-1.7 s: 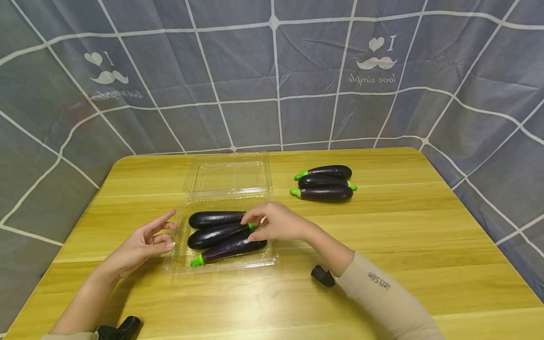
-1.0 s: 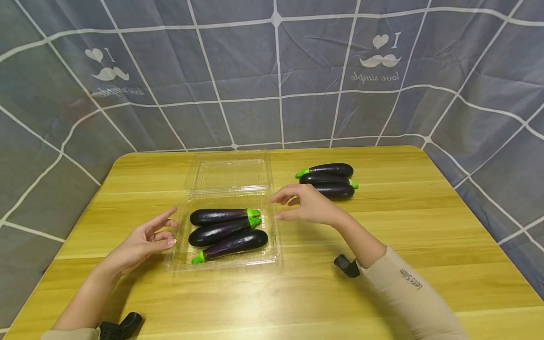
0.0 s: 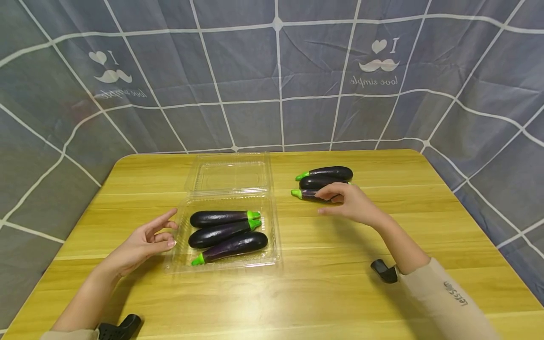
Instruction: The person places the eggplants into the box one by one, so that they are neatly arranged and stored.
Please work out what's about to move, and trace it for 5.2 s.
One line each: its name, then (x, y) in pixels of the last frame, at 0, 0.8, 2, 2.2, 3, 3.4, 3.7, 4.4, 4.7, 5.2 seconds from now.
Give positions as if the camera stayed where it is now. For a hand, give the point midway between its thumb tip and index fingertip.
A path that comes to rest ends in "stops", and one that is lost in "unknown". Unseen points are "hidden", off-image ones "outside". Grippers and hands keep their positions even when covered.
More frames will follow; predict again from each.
right hand: (315, 206) (342, 196) (336, 191) (336, 192) (337, 198) (335, 200) (332, 199) (329, 199) stops

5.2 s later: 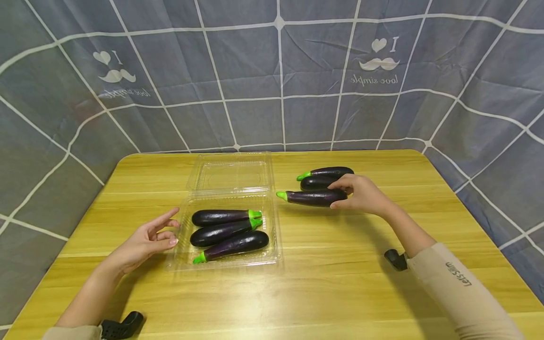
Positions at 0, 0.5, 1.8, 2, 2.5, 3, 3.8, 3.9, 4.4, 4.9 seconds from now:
dark purple eggplant with green stem: (314, 197) (310, 199) (265, 224) (259, 226) (241, 240) (230, 248) stops
right hand: (327, 199) (324, 201) (281, 223) (274, 225) (255, 237) (243, 247) (244, 247) (247, 245) (265, 231) (286, 218)

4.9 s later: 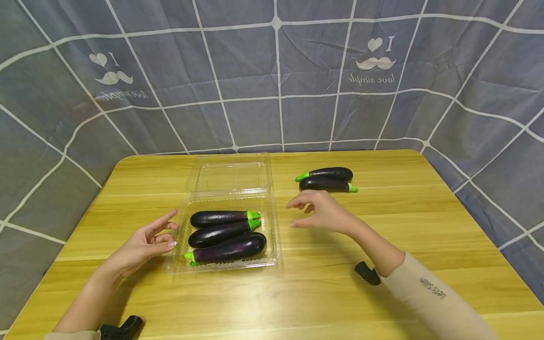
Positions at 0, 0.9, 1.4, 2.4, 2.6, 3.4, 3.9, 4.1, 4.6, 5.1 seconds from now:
right hand: (285, 218) (320, 204) (338, 194) (340, 182) (340, 181) (339, 185) (340, 188) stops

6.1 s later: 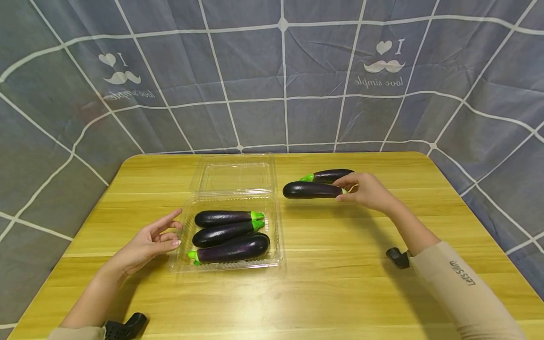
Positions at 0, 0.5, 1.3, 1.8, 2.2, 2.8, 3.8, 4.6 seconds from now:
dark purple eggplant with green stem: (314, 191) (299, 194) (257, 210) (239, 222) (229, 227) (226, 230) stops
right hand: (333, 193) (318, 195) (278, 210) (260, 218) (252, 222) (245, 227) (245, 228) (264, 210)

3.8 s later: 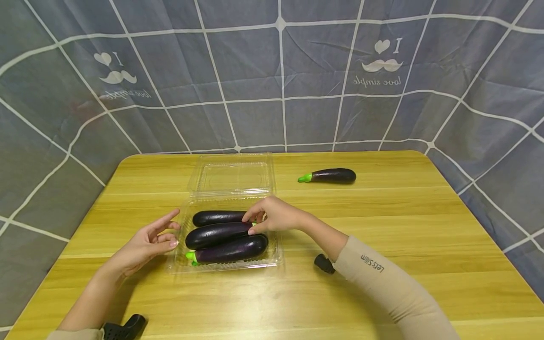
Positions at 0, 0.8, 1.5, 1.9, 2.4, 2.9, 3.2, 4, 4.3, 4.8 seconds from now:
right hand: (244, 229) (262, 211) (297, 200) (318, 198) (337, 194) (346, 186) (348, 184) (346, 175) (343, 174) (340, 176)

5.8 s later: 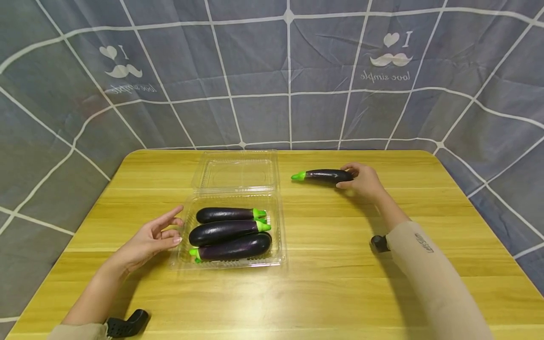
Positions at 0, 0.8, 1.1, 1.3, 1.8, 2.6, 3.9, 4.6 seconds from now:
dark purple eggplant with green stem: (324, 177) (314, 179) (305, 180) (297, 181) (279, 188) (256, 197) (234, 209) (228, 212)
right hand: (337, 178) (329, 180) (320, 181) (312, 182) (295, 189) (273, 196) (249, 206) (246, 209)

